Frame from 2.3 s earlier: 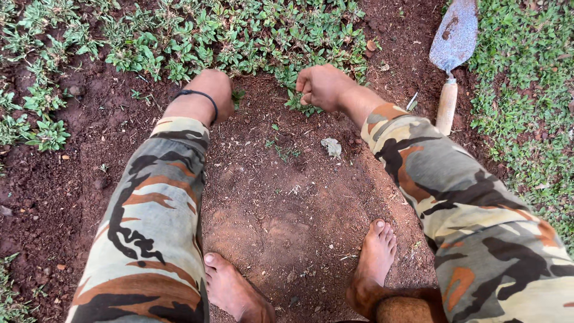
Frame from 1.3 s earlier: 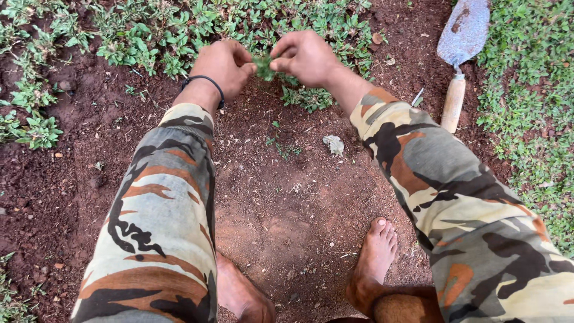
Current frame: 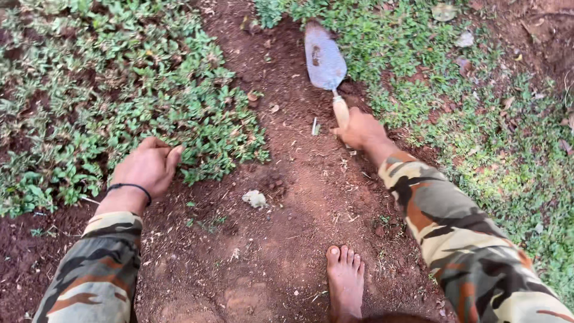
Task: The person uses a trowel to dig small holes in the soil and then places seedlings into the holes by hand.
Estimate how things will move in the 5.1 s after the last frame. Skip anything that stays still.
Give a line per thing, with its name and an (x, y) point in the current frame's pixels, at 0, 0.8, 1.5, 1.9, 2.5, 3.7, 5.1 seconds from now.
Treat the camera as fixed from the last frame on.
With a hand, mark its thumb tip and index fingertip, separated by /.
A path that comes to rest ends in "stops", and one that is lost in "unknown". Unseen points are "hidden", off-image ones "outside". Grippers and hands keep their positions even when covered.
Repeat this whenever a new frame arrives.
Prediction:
metal trowel with wooden handle: (331, 79) (300, 67) (296, 61) (286, 55) (298, 45) (315, 77) (307, 87)
leafy green seedling clump: (269, 12) (269, 12) (269, 12) (269, 8) (258, 4) (271, 45) (109, 192)
left hand: (181, 152)/(175, 162) (310, 70)/(305, 90) (297, 72)/(298, 80) (300, 56)/(290, 70) (279, 77)/(274, 77) (276, 53)/(275, 33) (95, 218)/(88, 188)
right hand: (327, 132)/(348, 121) (304, 86)/(307, 71) (306, 85)/(302, 64) (301, 60)/(296, 51) (310, 90)/(301, 66) (334, 94)/(334, 83) (113, 204)/(111, 185)

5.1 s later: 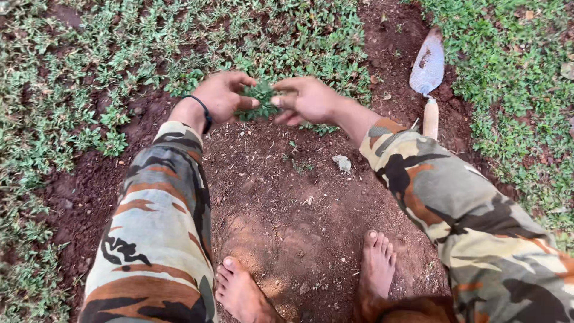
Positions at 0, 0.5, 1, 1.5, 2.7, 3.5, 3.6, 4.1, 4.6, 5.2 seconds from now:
leafy green seedling clump: (260, 99) (272, 96) (282, 115) (242, 125) (257, 92) (250, 92) (239, 95) (237, 104) (251, 97) (244, 108)
left hand: (258, 107)/(258, 86) (272, 103)/(268, 95) (270, 123)/(266, 120) (234, 132)/(240, 126) (260, 92)/(254, 85) (256, 91)/(252, 85) (240, 92)/(237, 85) (238, 107)/(237, 96) (250, 97)/(247, 93) (229, 128)/(238, 120)
right hand: (276, 101)/(271, 91) (277, 105)/(276, 106) (288, 125)/(290, 129) (294, 125)/(293, 122) (264, 90)/(259, 89) (280, 75)/(280, 76) (285, 92)/(280, 92) (271, 107)/(273, 98) (252, 100)/(249, 98) (281, 116)/(277, 122)

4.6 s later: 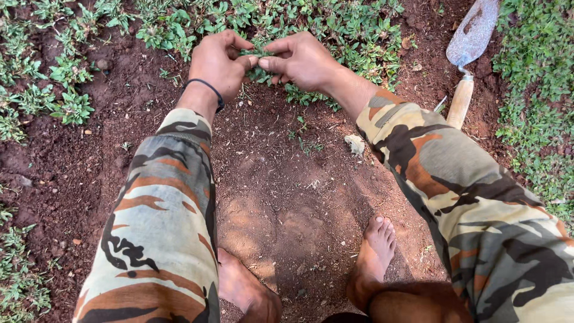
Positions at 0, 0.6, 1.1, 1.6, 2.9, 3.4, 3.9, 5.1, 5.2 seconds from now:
metal trowel with wooden handle: (465, 57) (465, 57) (465, 57) (465, 57) (465, 57) (465, 57) (460, 66) (480, 193) (483, 192)
leafy green seedling clump: (257, 61) (246, 73) (238, 82) (254, 71) (258, 64) hidden hidden hidden hidden
left hand: (255, 59)/(251, 53) (226, 98)/(237, 87) (229, 86)/(237, 78) (251, 78)/(248, 71) (254, 70)/(250, 37) (259, 49)/(255, 11) (285, 61)/(284, 34) (476, 182)/(459, 179) (477, 182)/(461, 186)
right hand: (259, 66)/(254, 61) (293, 88)/(287, 94) (277, 91)/(280, 91) (255, 85)/(253, 72) (263, 56)/(260, 29) (437, 64)/(459, 64) (445, 116)/(460, 113) (527, 237)/(512, 222) (527, 235)/(512, 218)

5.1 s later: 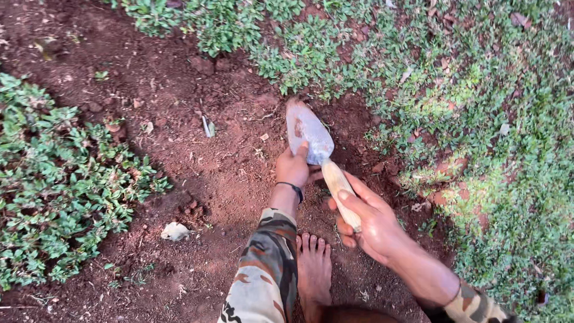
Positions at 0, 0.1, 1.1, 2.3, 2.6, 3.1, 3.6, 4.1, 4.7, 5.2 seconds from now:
metal trowel with wooden handle: (317, 153) (318, 150) (323, 130) (315, 136) (302, 123) (297, 149) stops
leafy green seedling clump: (294, 76) (294, 76) (294, 76) (294, 76) (287, 80) (275, 102) (272, 102) (151, 129) (65, 279) (98, 278)
left hand: (310, 142)/(306, 143) (312, 140)/(312, 148) (312, 122)/(300, 130) (306, 128)/(303, 142) (289, 115)/(281, 124) (282, 143)/(273, 153) (248, 145)/(245, 149) (10, 244)/outside outside/(34, 305) (80, 298)/(83, 291)
right hand: (342, 197)/(340, 174) (342, 193)/(339, 169) (350, 172)/(347, 142) (333, 174)/(327, 150) (312, 151)/(305, 136) (321, 148)/(319, 137) (275, 109)/(278, 88) (121, 158)/(107, 132) outside/(28, 304) (72, 318)/(72, 304)

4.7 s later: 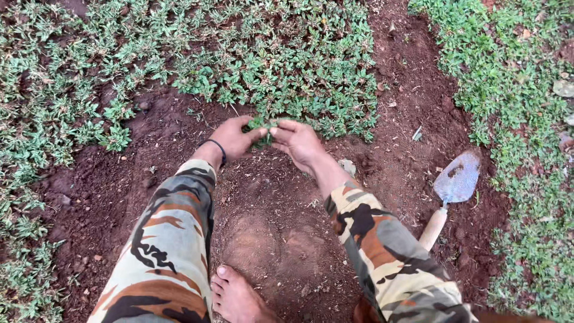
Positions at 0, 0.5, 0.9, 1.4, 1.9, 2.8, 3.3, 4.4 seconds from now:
leafy green seedling clump: (262, 129) (260, 148) (260, 148) (284, 140) (291, 134) (298, 132) (284, 130) (279, 144)
left hand: (265, 131)/(259, 125) (260, 147)/(258, 145) (257, 155)/(258, 151) (279, 150)/(279, 137) (292, 145)/(289, 133) (305, 131)/(301, 121) (292, 130)/(290, 121) (284, 143)/(283, 139)
right hand: (269, 133)/(271, 121) (267, 151)/(269, 145) (295, 161)/(291, 152) (356, 146)/(359, 143) (302, 137)/(303, 130) (339, 127)/(335, 129) (337, 146)/(343, 144) (290, 148)/(285, 144)

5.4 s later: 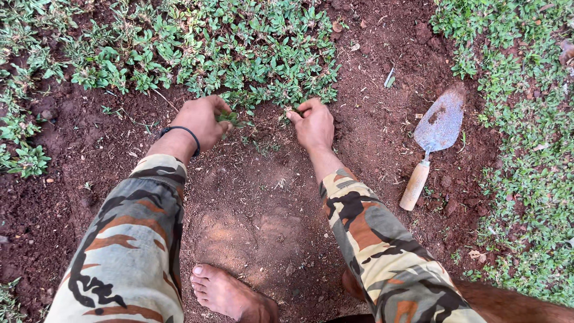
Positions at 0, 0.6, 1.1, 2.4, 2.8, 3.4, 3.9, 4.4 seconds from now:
metal trowel with wooden handle: (431, 143) (431, 143) (431, 143) (431, 143) (431, 143) (436, 140) (443, 127) (441, 113)
leafy green seedling clump: (230, 119) (241, 108) (262, 90) (250, 112) hidden hidden hidden hidden
left hand: (228, 130)/(230, 117) (240, 116)/(239, 103) (262, 93)/(254, 86) (249, 116)/(241, 108) (276, 83)/(256, 100) (353, 111)/(343, 109) (427, 123)/(415, 125) (427, 110)/(409, 107)
right hand: (286, 117)/(296, 113) (248, 111)/(247, 107) (292, 83)/(284, 85) (299, 82)/(300, 86) (491, 100)/(495, 111) (440, 166)/(441, 159) (486, 135)/(472, 127) (482, 122)/(470, 110)

